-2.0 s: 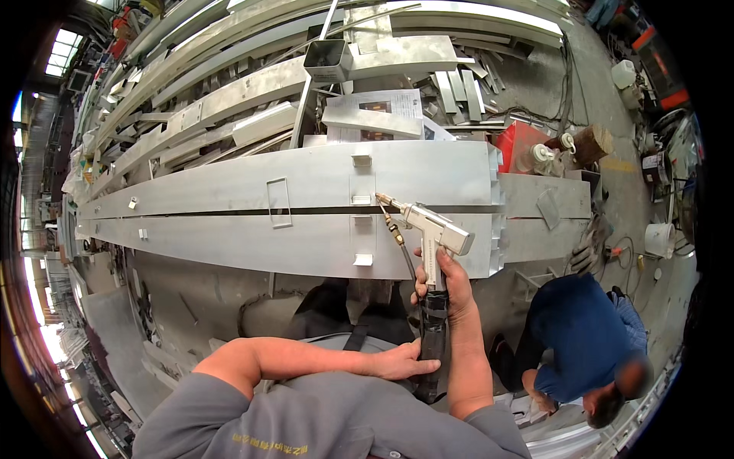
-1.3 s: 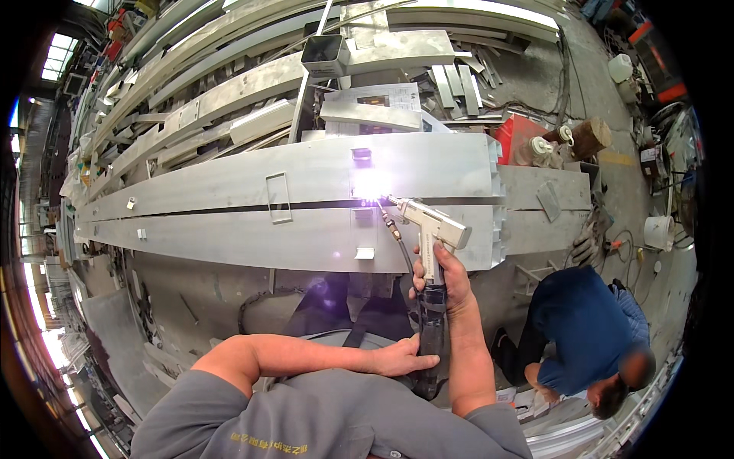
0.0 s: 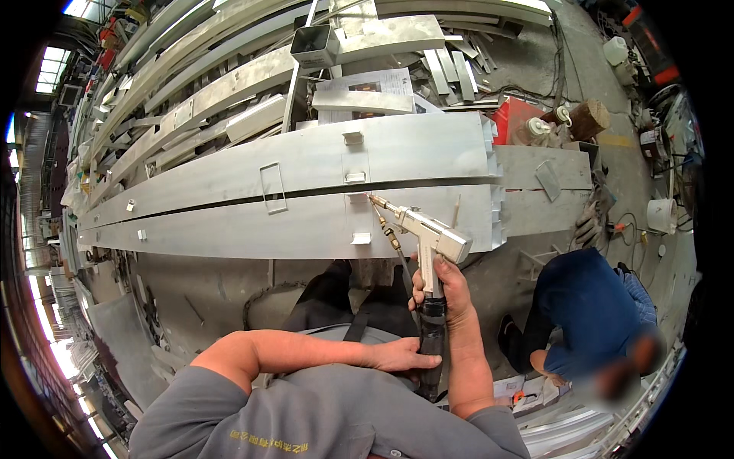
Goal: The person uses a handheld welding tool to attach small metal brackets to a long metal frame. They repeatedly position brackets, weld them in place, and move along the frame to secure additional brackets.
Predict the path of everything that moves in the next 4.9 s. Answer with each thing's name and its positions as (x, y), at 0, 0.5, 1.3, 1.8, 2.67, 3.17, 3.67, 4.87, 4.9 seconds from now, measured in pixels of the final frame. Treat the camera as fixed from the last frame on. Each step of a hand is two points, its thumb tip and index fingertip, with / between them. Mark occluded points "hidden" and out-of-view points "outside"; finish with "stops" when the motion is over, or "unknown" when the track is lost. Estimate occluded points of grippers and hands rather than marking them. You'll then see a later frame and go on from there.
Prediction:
silver handheld welding gun: (431, 238) (429, 236) (427, 236) (426, 239) (427, 233) (428, 233) (432, 251) (431, 278) (432, 278)
right hand: (439, 255)/(413, 258) (438, 252)/(414, 258) (435, 252)/(414, 258) (437, 253)/(413, 261) (437, 250)/(412, 254) (439, 249)/(415, 256) (441, 267)/(416, 268) (441, 293)/(416, 297) (441, 293)/(417, 298)

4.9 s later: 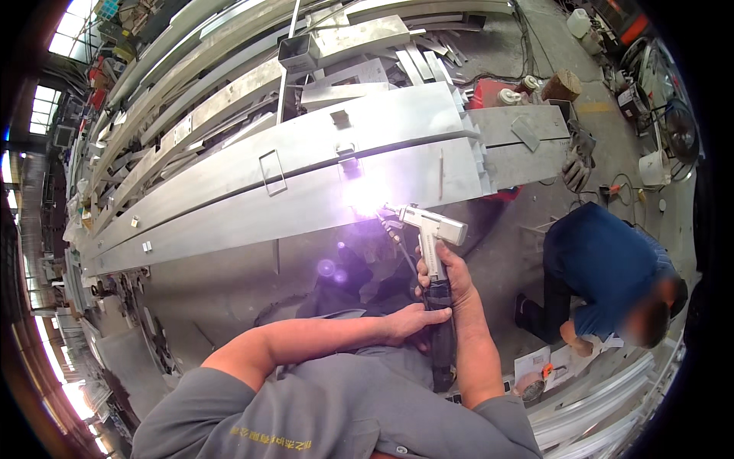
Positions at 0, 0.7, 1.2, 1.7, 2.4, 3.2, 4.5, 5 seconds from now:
silver handheld welding gun: (431, 227) (429, 221) (428, 221) (430, 225) (405, 254) (325, 240) (326, 250) (307, 266)
left hand: (449, 309)/(447, 326) (450, 304)/(444, 323) (451, 304)/(446, 325) (451, 309)/(446, 325) (413, 355)/(413, 346) (311, 258)/(317, 237) (315, 261)/(320, 239) (283, 253)/(307, 256)
right hand: (442, 240)/(420, 251) (441, 235)/(418, 243) (440, 235)/(418, 246) (441, 238)/(419, 249) (401, 295)/(399, 284) (315, 282)/(334, 269) (320, 288)/(342, 276) (302, 300)/(319, 280)

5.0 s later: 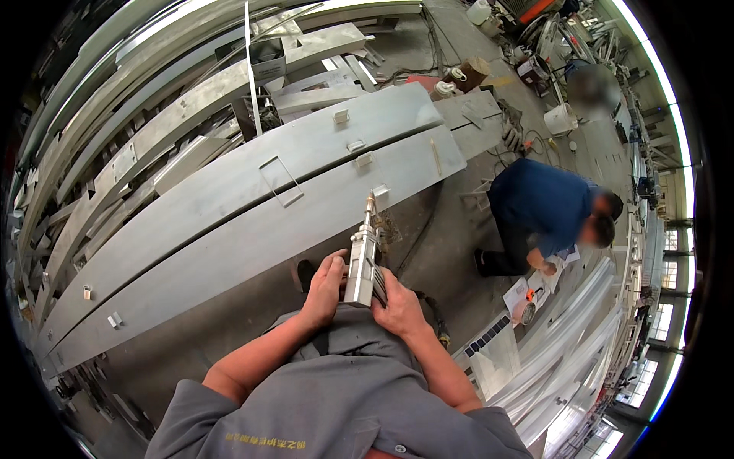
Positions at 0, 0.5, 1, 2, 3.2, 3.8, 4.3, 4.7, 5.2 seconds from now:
silver handheld welding gun: (362, 262) (358, 244) (362, 240) (367, 255) (389, 164) (371, 159) (370, 158) (367, 159) (363, 162)
left hand: (336, 257)/(351, 254) (354, 259)/(346, 245) (356, 254)/(345, 237) (360, 307)/(366, 290) (295, 290)/(294, 273) (285, 254)/(273, 254) (283, 252)/(272, 254) (280, 257)/(269, 256) (277, 262)/(266, 261)
right hand: (369, 296)/(381, 269) (362, 278)/(374, 259) (363, 276)/(377, 262) (370, 288)/(380, 262) (369, 174)/(365, 170) (347, 170)/(348, 165) (345, 169)/(345, 165) (342, 170)/(341, 167) (339, 171)/(333, 174)

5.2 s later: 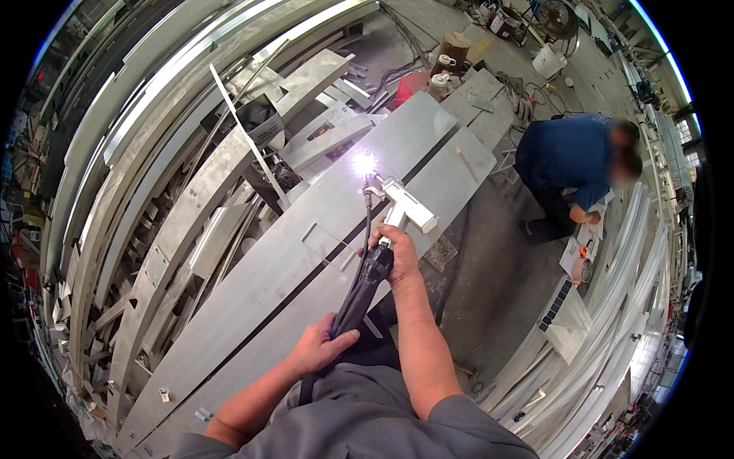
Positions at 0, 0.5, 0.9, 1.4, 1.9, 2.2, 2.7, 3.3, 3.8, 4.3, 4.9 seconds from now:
silver handheld welding gun: (405, 207) (394, 193) (333, 159) (334, 164) (336, 165) (336, 165) (334, 168) (328, 175) (425, 230) (441, 246) (441, 247)
left hand: (357, 334)/(343, 332) (313, 368)/(303, 328) (264, 302)/(252, 263) (267, 299)/(261, 264) (267, 299)/(265, 264) (268, 301)/(266, 265) (266, 305)/(263, 268) (261, 313)/(257, 278) (323, 375)/(323, 370) (354, 372)/(332, 366) (360, 371)/(337, 365)
right hand: (384, 223)/(378, 227) (371, 225)/(364, 206) (296, 188)/(323, 187) (299, 189)/(327, 192) (305, 189)/(322, 197) (307, 191)/(323, 196) (301, 193)/(321, 201) (295, 201)/(315, 206) (404, 253)/(397, 237) (419, 252)/(416, 256) (416, 259)/(415, 258)

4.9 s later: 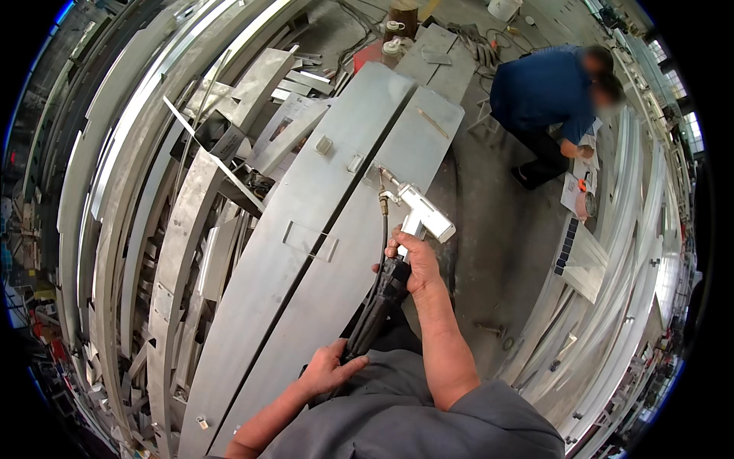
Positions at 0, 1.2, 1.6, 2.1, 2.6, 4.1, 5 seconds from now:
silver handheld welding gun: (422, 215) (418, 227) (395, 215) (353, 189) (352, 186) (347, 192) (340, 202)
left hand: (368, 360)/(346, 358) (368, 371)/(350, 369) (338, 391)/(332, 368) (314, 341)/(297, 309) (302, 334)/(297, 302) (298, 339)/(297, 311) (297, 348)/(294, 317)
right hand: (398, 233)/(397, 232) (393, 245)/(393, 242) (376, 260)/(366, 232) (325, 220)/(346, 212) (324, 215)/(340, 213) (319, 219)/(340, 225) (314, 230)/(335, 233)

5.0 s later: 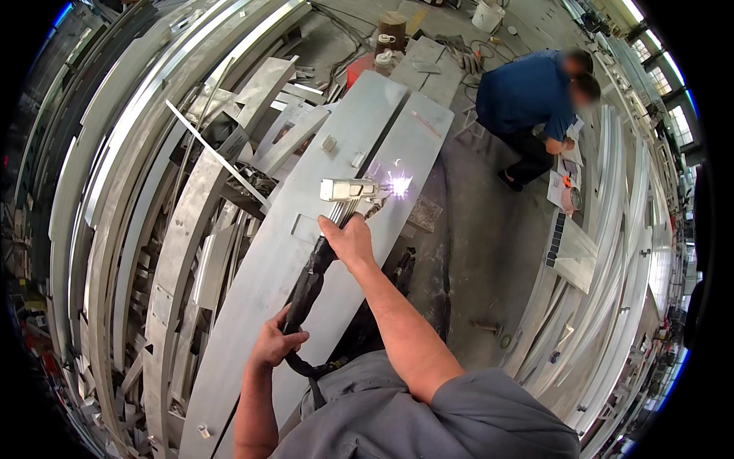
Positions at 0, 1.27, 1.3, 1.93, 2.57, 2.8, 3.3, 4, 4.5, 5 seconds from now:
silver handheld welding gun: (347, 193) (476, 353) (477, 354) outside (223, 438) (232, 447) outside stops
thin rectangular metal frame template: (310, 231) outside outside outside outside outside outside outside stops
small metal bracket: (204, 433) (204, 433) (204, 433) (204, 433) (204, 433) (204, 433) (271, 407) (313, 378) (351, 394) (307, 391)
left hand: (307, 339)/(303, 309) (390, 456)/(386, 458) outside outside outside outside outside outside outside outside
right hand: (322, 221)/(341, 224) (452, 376)/(447, 346) (455, 380)/(448, 351) outside (251, 451)/(248, 429) (257, 457)/(252, 435) outside outside outside outside

